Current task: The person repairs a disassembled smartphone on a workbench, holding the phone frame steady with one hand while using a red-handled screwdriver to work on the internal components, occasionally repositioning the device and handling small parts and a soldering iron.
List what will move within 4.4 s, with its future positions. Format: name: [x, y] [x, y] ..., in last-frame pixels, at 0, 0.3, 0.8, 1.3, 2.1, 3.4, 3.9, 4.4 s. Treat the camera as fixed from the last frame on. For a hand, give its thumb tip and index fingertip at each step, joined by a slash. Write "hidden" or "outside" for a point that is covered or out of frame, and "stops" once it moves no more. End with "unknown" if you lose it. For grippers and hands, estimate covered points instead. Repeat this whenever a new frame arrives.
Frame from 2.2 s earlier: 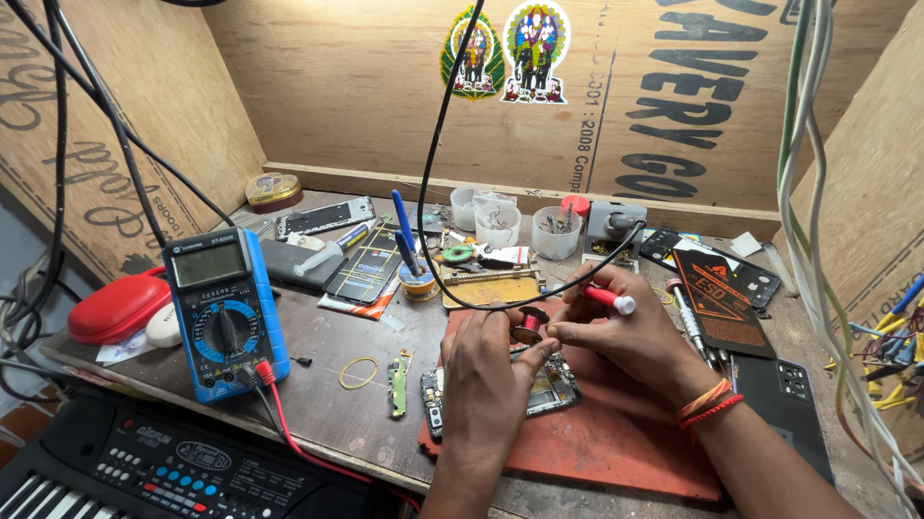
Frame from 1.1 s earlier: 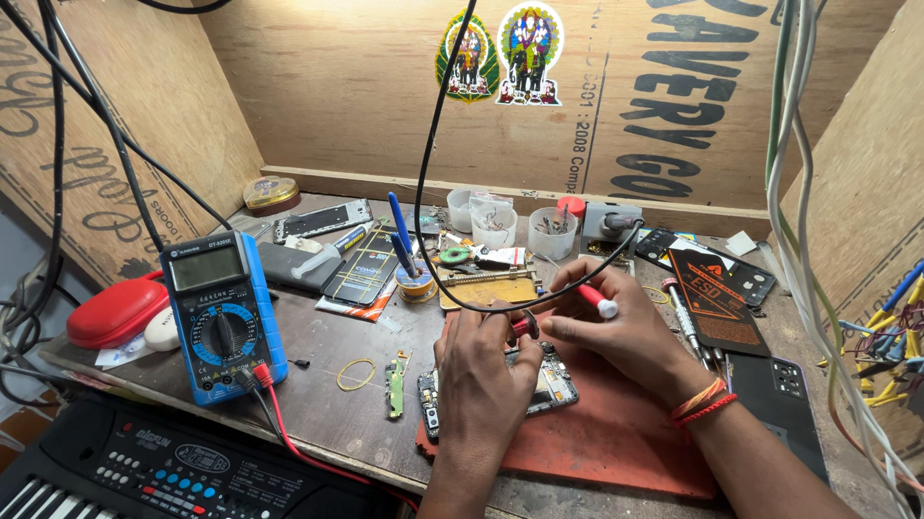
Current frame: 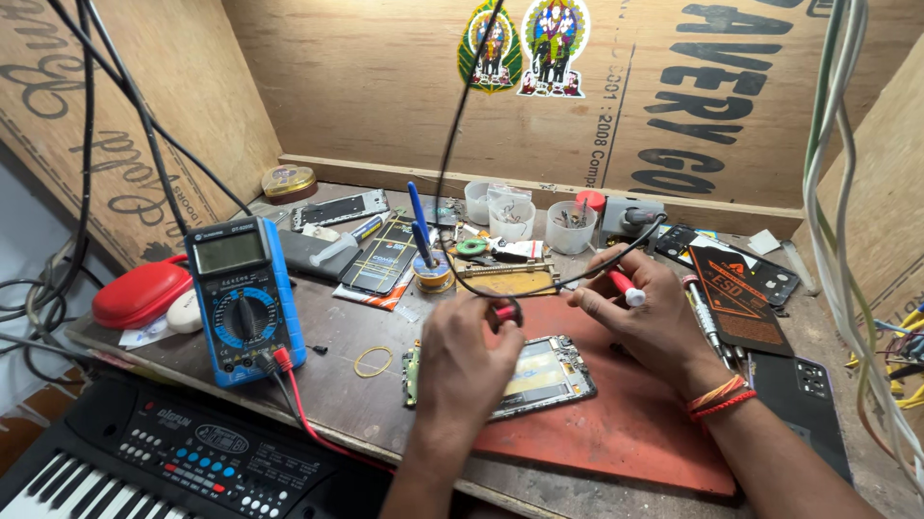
red-handled screwdriver with white cap: [621, 281] [622, 280] [635, 273] [658, 269] [667, 308] [645, 325] [634, 337] [613, 328]
small red spool of wire: [504, 313] [406, 314] [375, 317] [373, 321] [370, 328] stops
small black phone speaker module: hidden [632, 352] [632, 352] [632, 352] [633, 355] [610, 377] [610, 379] [584, 374]
left hand: [510, 322]/[502, 317] [414, 331]/[400, 319] [374, 338]/[376, 308] [433, 326]/[418, 298] outside/[717, 506] [561, 412]/[533, 339] stops
right hand: [576, 293]/[588, 276] [578, 294]/[592, 277] [591, 286]/[606, 270] [627, 259]/[619, 275] [625, 351]/[649, 332] [623, 398]/[604, 338] [627, 402]/[596, 353] [595, 395]/[575, 327]

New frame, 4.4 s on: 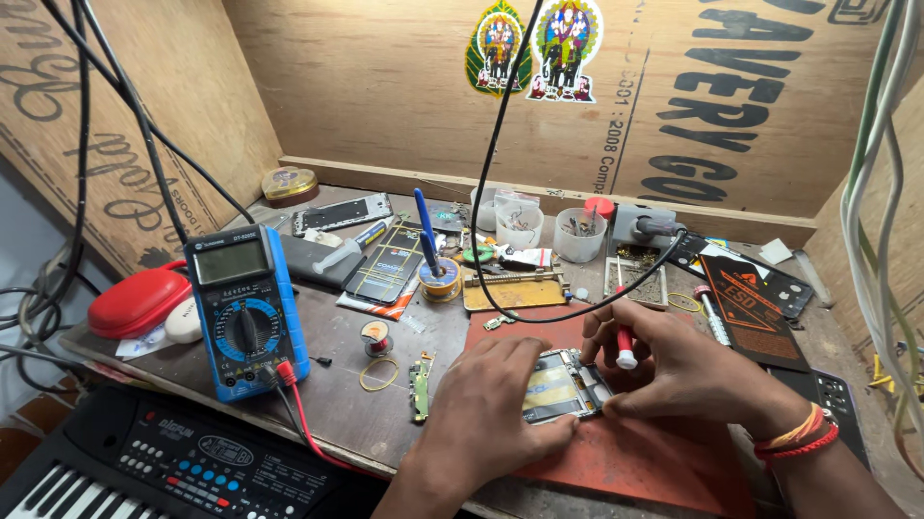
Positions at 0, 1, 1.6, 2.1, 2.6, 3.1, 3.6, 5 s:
red-handled screwdriver with white cap: [624, 339] [621, 340] [656, 291] [638, 326] [631, 338] [629, 339] [626, 340] [634, 317]
left hand: [569, 422]/[544, 349] [578, 422]/[551, 358] [576, 422]/[558, 359] [575, 425]/[555, 360] [578, 424]/[550, 358] [578, 423]/[551, 359] [575, 423]/[561, 363] [575, 423]/[568, 373]
right hand: [606, 408]/[584, 338] [602, 414]/[577, 340] [673, 266]/[626, 302] [610, 397]/[604, 340] [611, 416]/[595, 348] [612, 415]/[592, 348] [606, 412]/[590, 346] [604, 343]/[597, 322]

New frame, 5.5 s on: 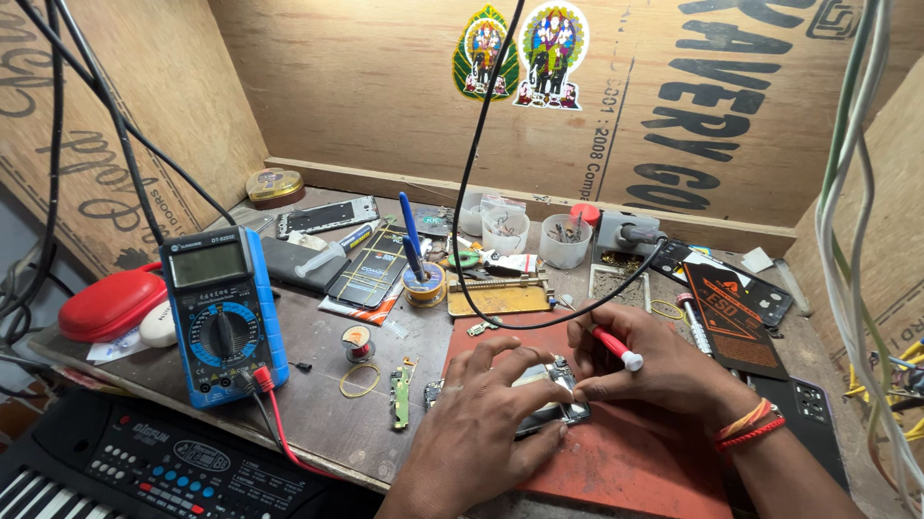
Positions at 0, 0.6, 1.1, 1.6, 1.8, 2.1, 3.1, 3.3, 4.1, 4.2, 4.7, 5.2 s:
red-handled screwdriver with white cap: [608, 340] [640, 295] [647, 299] [645, 302] [633, 301] [641, 302] [618, 320] stops
right hand: [575, 392]/[577, 351] [641, 270]/[618, 307] [617, 291]/[602, 296] [609, 302]/[603, 310] [611, 307]/[602, 311] [622, 304]/[615, 313] [596, 335]/[599, 343] [594, 337]/[595, 342] stops

